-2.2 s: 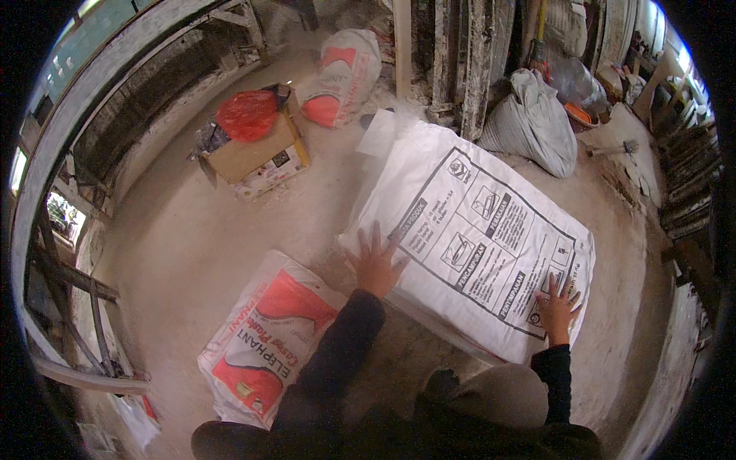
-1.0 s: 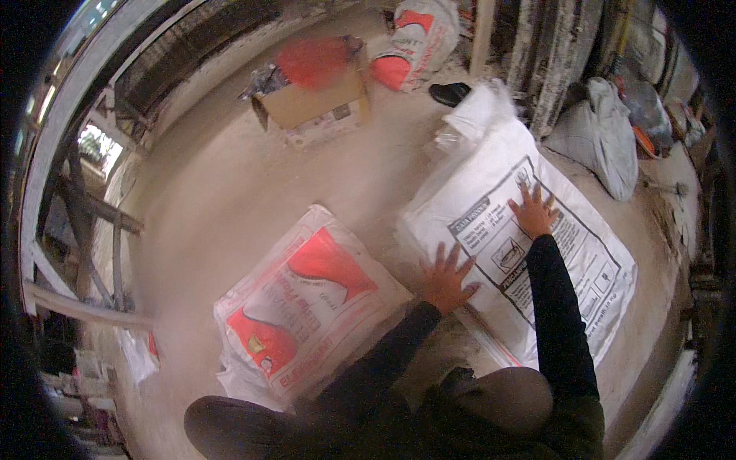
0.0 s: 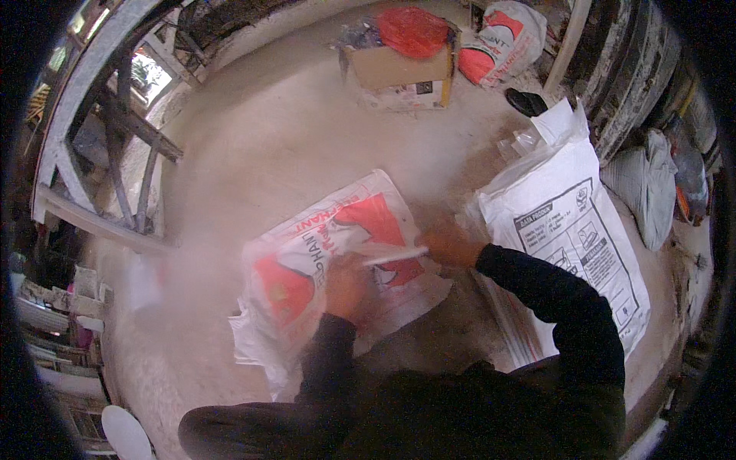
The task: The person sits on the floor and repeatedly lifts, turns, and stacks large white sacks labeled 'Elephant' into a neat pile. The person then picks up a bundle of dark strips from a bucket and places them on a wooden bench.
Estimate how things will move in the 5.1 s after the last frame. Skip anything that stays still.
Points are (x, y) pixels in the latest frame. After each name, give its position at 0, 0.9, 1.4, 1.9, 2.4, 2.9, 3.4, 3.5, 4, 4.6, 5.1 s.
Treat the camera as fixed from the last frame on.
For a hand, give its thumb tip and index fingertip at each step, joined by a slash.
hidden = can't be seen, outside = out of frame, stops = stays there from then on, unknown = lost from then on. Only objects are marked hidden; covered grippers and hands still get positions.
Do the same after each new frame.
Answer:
white Elephant plaster sack: (331, 262) (370, 109) (306, 216) (333, 265) (335, 264) (332, 258) (335, 264) (332, 265) (339, 213) (670, 235) (617, 287)
left hand: (365, 275)/(366, 263) (234, 243)/(231, 235) (133, 238)/(122, 232) (232, 306)/(237, 302) (257, 332)/(254, 327) (243, 327)/(238, 321) (247, 334)/(244, 328) (248, 333)/(245, 328) (218, 304)/(215, 291) (408, 95)/(407, 97) (464, 196)/(460, 178)
right hand: (422, 259)/(414, 242) outside (470, 71)/(472, 73) (439, 256)/(439, 238) (447, 306)/(442, 290) (450, 263)/(454, 254) (454, 280)/(459, 279) (449, 271)/(455, 272) (426, 139)/(429, 118) (672, 357)/(678, 347) (603, 379)/(609, 374)

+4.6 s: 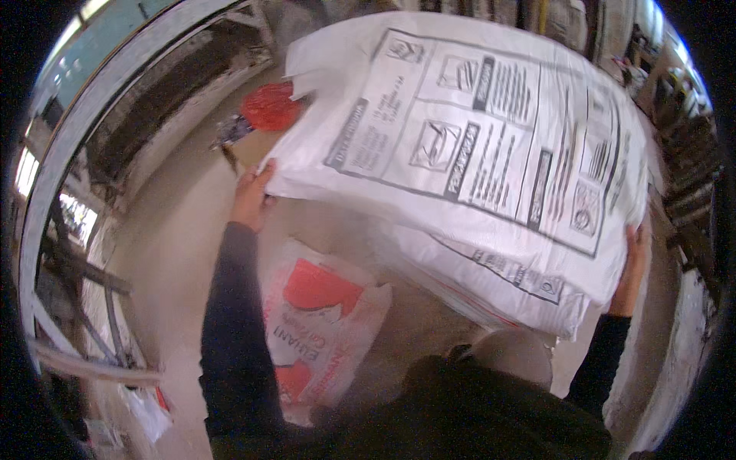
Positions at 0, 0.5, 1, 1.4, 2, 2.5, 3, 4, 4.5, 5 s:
white Elephant plaster sack: (471, 144) (524, 212) (518, 205) (506, 201) (468, 208) stops
white Elephant plaster sack: (316, 328) (316, 328) (316, 328) (316, 328) (316, 328) (307, 332) (307, 322) (281, 296) (232, 264) (249, 263)
left hand: (271, 169)/(273, 169) (364, 222)/(354, 209) (371, 221)/(359, 210) (369, 229)/(360, 212) (358, 300)/(334, 283) (369, 327)/(356, 308) (380, 327)/(362, 310) (251, 257)/(240, 244) (153, 228)/(151, 233) (185, 219)/(181, 212)
right hand: (627, 226)/(630, 214) (583, 290)/(587, 284) (581, 295)/(582, 291) (578, 298)/(586, 295) (505, 302)/(514, 262) (452, 285)/(447, 262) (383, 298)/(383, 292) (312, 231)/(290, 202) (261, 191)/(259, 171) (210, 221)/(211, 197)

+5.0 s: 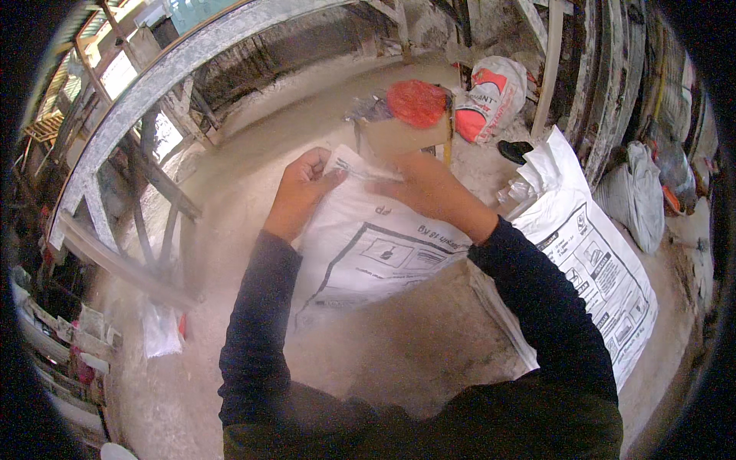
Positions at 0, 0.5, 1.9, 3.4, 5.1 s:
white Elephant plaster sack: (374, 242) (388, 179) (450, 179) (501, 153) (631, 227)
left hand: (342, 175)/(338, 166) (278, 246)/(277, 233) (283, 248)/(289, 245) (187, 188)/(167, 170) (516, 180)/(513, 176)
right hand: (374, 189)/(380, 165) (445, 81)/(451, 76) (606, 63)/(609, 58) (644, 78)/(635, 67) (678, 332)/(683, 327)

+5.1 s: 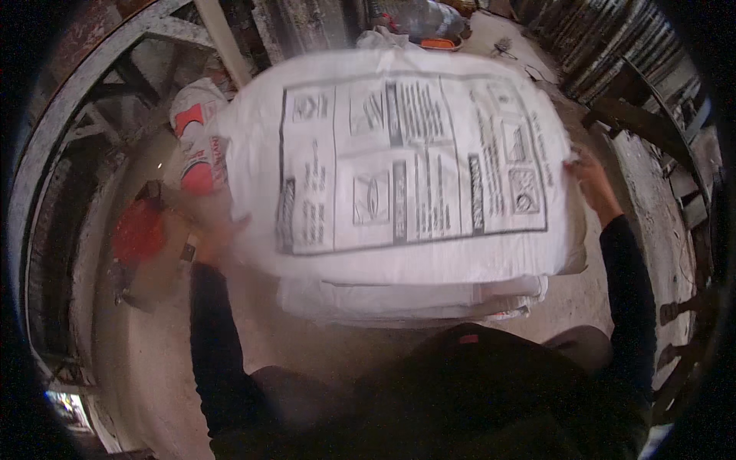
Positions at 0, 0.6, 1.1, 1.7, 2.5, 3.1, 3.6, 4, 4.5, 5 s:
white Elephant plaster sack: (397, 167) (408, 223) (408, 219) (417, 223) (423, 225) (447, 224) (441, 226) (447, 223) (446, 223) (459, 227)
left hand: (247, 222)/(246, 214) (274, 262)/(267, 253) (261, 259)/(246, 245) (525, 316)/(534, 278) (505, 260)/(493, 254) (498, 251)/(486, 244) (511, 273)/(502, 258) (512, 264)/(483, 226) (506, 269)/(493, 220) (525, 280)/(501, 227)
right hand: (567, 165)/(568, 151) (538, 229)/(545, 220) (531, 237)/(534, 226) (527, 246)/(531, 210) (540, 304)/(537, 282) (552, 290)/(549, 267) (546, 272)/(535, 260) (540, 256)/(528, 245) (549, 295)/(544, 273) (540, 257)/(535, 245)

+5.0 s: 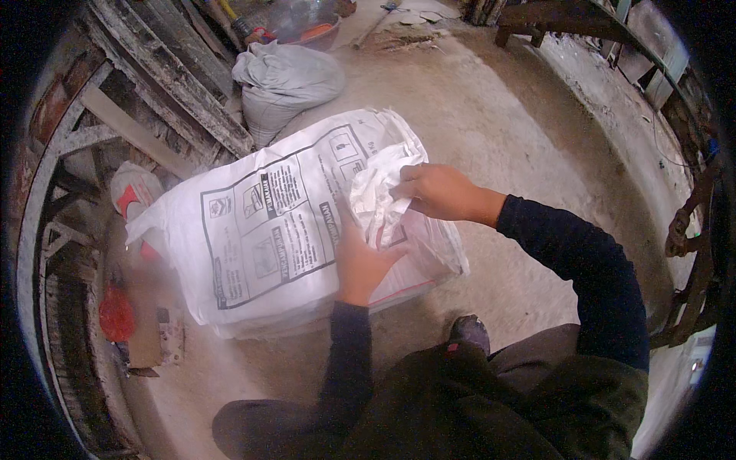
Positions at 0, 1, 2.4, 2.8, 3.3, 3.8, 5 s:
left hand: (399, 237)/(336, 196) (403, 241)/(343, 202) (393, 245)/(344, 208) (396, 243)/(347, 205) (412, 253)/(361, 221) (404, 248)/(351, 218) (412, 256)/(383, 230)
right hand: (417, 204)/(404, 195) (429, 234)/(414, 216) (457, 259)/(442, 237) (456, 259)/(439, 248) (436, 231)/(431, 222) (448, 258)/(461, 248) (459, 256)/(471, 255)

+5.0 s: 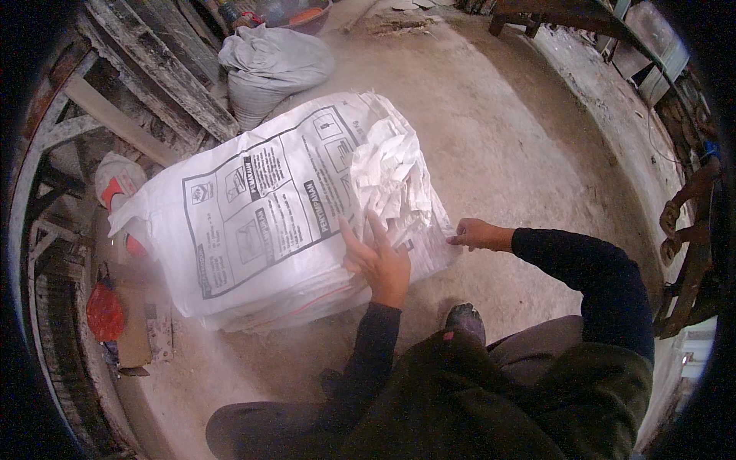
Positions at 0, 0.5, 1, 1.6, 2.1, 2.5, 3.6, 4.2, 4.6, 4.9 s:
left hand: (398, 239)/(367, 211) (412, 241)/(369, 214) (416, 245)/(379, 216) (407, 245)/(381, 213) (424, 243)/(389, 218) (404, 241)/(372, 215) (452, 282)/(444, 264) (415, 266)/(405, 259) (412, 263)/(402, 257) (421, 266)/(398, 254)
right hand: (447, 240)/(459, 240) (426, 198)/(426, 209) (441, 231)/(444, 230) (445, 234)/(453, 234) (441, 227)/(439, 226) (444, 219)/(441, 226) (439, 232)/(439, 230) (443, 221)/(444, 221) (454, 258)/(459, 260) (437, 228)/(440, 235)

